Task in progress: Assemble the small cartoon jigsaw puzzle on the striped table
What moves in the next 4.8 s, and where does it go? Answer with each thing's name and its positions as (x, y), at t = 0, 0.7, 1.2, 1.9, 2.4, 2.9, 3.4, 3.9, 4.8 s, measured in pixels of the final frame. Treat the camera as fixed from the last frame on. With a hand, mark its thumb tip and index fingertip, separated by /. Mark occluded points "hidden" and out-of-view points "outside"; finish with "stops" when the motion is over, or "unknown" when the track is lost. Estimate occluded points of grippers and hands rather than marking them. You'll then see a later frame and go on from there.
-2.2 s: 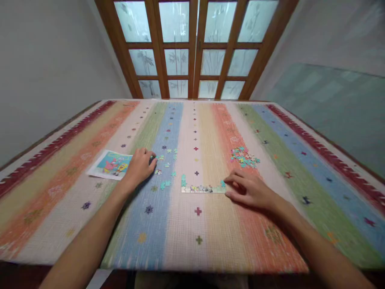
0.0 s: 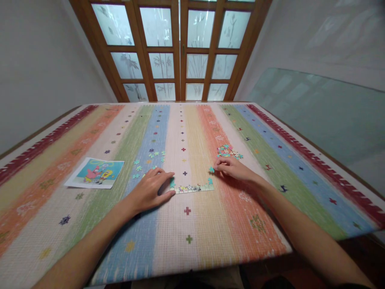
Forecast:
teal jigsaw piece: (212, 169) (209, 176) stops
left hand: (173, 191)/(176, 176) (173, 191)/(176, 177) (173, 191)/(177, 178) (173, 190)/(176, 177) (156, 174)/(158, 162) (135, 169)/(140, 167) (129, 175)/(135, 174) (149, 192)/(150, 187) (149, 195)/(151, 187)
right hand: (214, 168)/(217, 172) (212, 176)/(215, 179) (210, 175)/(214, 177) (209, 175)/(213, 177) (211, 188)/(210, 177) stops

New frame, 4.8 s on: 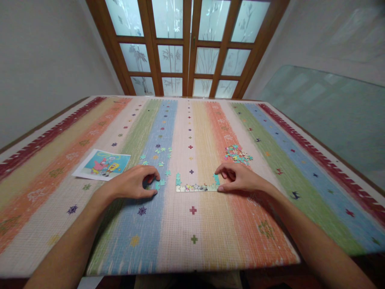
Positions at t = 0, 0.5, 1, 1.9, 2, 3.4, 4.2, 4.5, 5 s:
teal jigsaw piece: (158, 186) (158, 186) (158, 186) (160, 189) (160, 190) (170, 174) (173, 175) (180, 177) (200, 197)
left hand: (155, 191)/(157, 183) (157, 191)/(154, 187) (155, 189)/(155, 184) (157, 191)/(156, 188) (158, 191)/(157, 190) (173, 172)/(170, 171) (175, 171)/(170, 175) (181, 175)/(177, 177) (201, 195)/(198, 197)
right hand: (218, 190)/(217, 178) (219, 189)/(217, 177) (220, 188)/(220, 175) (219, 187)/(218, 174) (219, 187)/(218, 173) (219, 187)/(217, 177) (220, 187)/(217, 175) (216, 176)/(217, 176) (200, 196)/(202, 199)

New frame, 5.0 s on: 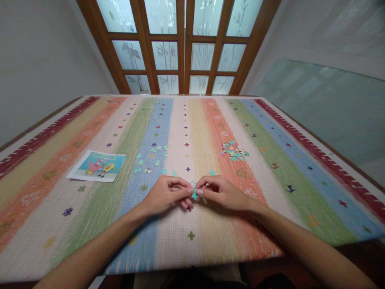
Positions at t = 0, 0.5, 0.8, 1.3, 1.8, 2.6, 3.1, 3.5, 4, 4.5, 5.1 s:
teal jigsaw piece: (195, 194) (215, 163) (214, 166) (212, 167) stops
left hand: (196, 192)/(194, 194) (185, 186)/(186, 188) (182, 189)/(184, 191) (182, 191)/(183, 194) (182, 191)/(183, 193) (182, 191)/(182, 195) (178, 190)/(179, 192) (173, 188)/(171, 186) (172, 189)/(173, 185) (173, 189)/(175, 183) (173, 188)/(174, 187)
right hand: (195, 193)/(198, 196) (216, 163)/(219, 167) (216, 164)/(218, 168) (214, 165)/(214, 170) (214, 166)/(214, 168) (212, 168)/(214, 169) (213, 169)/(213, 169) (215, 184)/(210, 170) (215, 184)/(211, 171) (214, 184)/(214, 177) (216, 186)/(211, 169)

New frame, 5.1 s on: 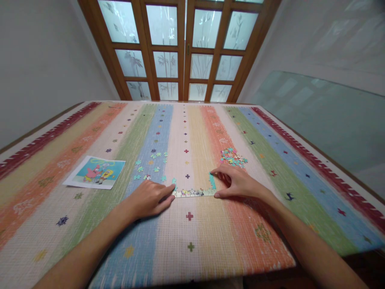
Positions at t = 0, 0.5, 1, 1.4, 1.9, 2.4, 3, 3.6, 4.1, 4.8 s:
left hand: (172, 196)/(173, 194) (175, 193)/(172, 193) (176, 188)/(173, 181) (177, 187)/(173, 181) (173, 181)/(173, 184) (172, 179)/(174, 178) (172, 176)/(172, 178) (170, 180)/(172, 179) (172, 180)/(174, 180) (174, 180)/(174, 180)

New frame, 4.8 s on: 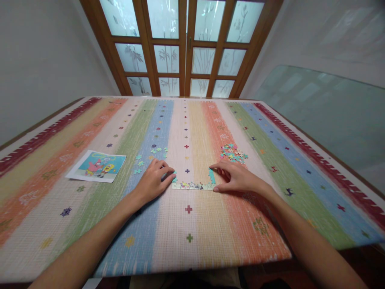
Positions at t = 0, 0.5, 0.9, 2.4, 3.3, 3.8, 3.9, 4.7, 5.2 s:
left hand: (174, 174)/(174, 174) (174, 175)/(172, 176) (174, 175)/(172, 176) (156, 185)/(156, 181) (163, 174)/(165, 173) (163, 175)/(162, 176) (163, 175)/(162, 175) (156, 167)/(161, 170) (165, 175)/(163, 175)

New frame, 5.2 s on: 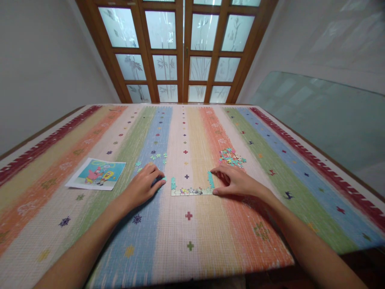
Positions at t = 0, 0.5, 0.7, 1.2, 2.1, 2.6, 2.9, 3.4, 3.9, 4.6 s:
left hand: (165, 181)/(163, 181) (165, 181)/(163, 180) (164, 181)/(163, 180) (139, 166)/(142, 164) (156, 192)/(157, 189) (154, 190)/(161, 186) (157, 191)/(159, 189) (156, 190)/(162, 188) (155, 189)/(158, 189) (161, 188)/(156, 187)

